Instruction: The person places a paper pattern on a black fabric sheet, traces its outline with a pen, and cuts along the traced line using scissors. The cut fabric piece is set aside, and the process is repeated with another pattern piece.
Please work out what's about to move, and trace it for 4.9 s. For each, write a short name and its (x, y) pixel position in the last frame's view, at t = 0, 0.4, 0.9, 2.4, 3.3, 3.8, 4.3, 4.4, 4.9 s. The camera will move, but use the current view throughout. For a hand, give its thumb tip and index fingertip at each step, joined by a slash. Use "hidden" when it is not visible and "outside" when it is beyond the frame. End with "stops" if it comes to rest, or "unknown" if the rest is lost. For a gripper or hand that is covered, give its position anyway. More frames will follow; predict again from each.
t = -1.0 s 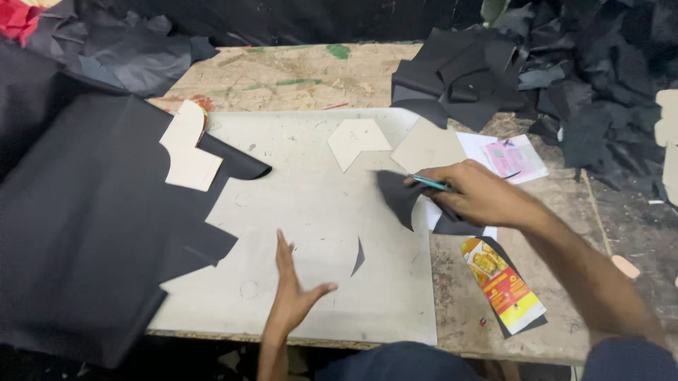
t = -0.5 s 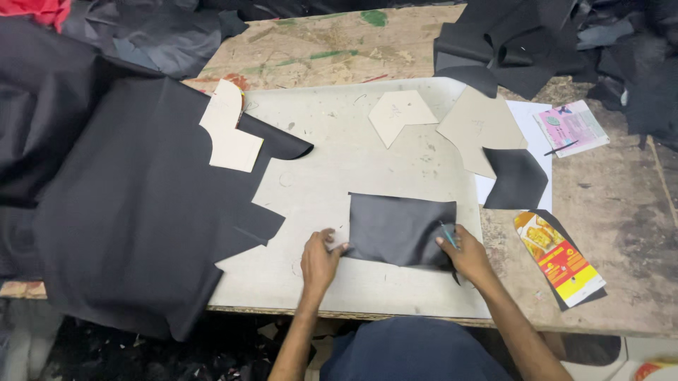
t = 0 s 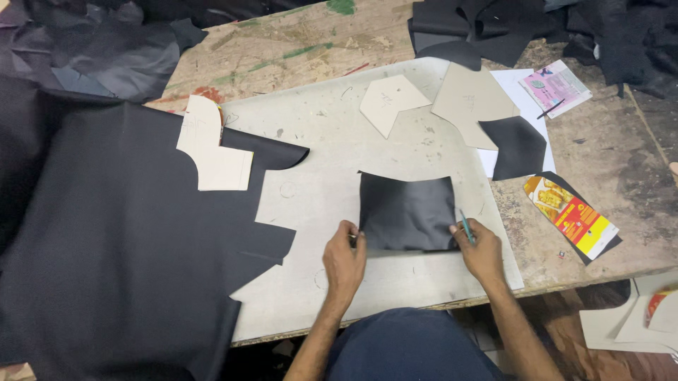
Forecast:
teal pen-shaped cutter: (466, 228) (413, 119) (401, 113) (411, 223) (406, 225) (415, 231) (410, 226) stops
rectangular black fabric piece: (408, 214) (372, 226) (364, 226) stops
chevron paper pattern with yellow-red printed side: (392, 101) (392, 101) (361, 120) (374, 226) (373, 229) (370, 220) (379, 220) stops
left hand: (360, 237)/(355, 237) (330, 267)/(317, 247) (324, 236)/(303, 216) (346, 247)/(349, 216) (353, 248)/(353, 206) (381, 261)/(383, 270) (372, 251)/(361, 219) stops
right hand: (452, 229)/(459, 229) (404, 127)/(423, 104) (392, 124)/(395, 114) (400, 226)/(407, 210) (401, 225)/(407, 207) (398, 233)/(405, 220) (402, 229)/(407, 211) stops

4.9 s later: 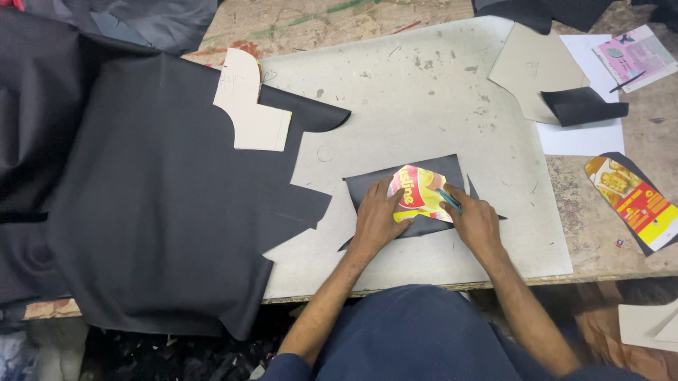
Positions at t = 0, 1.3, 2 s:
teal pen-shaped cutter: (450, 200) (456, 177) (420, 164)
left hand: (410, 222)/(401, 190) (443, 207)/(419, 177) (444, 210)/(421, 177)
right hand: (441, 204)/(447, 186) (460, 180)/(453, 167) (424, 168)/(411, 159)

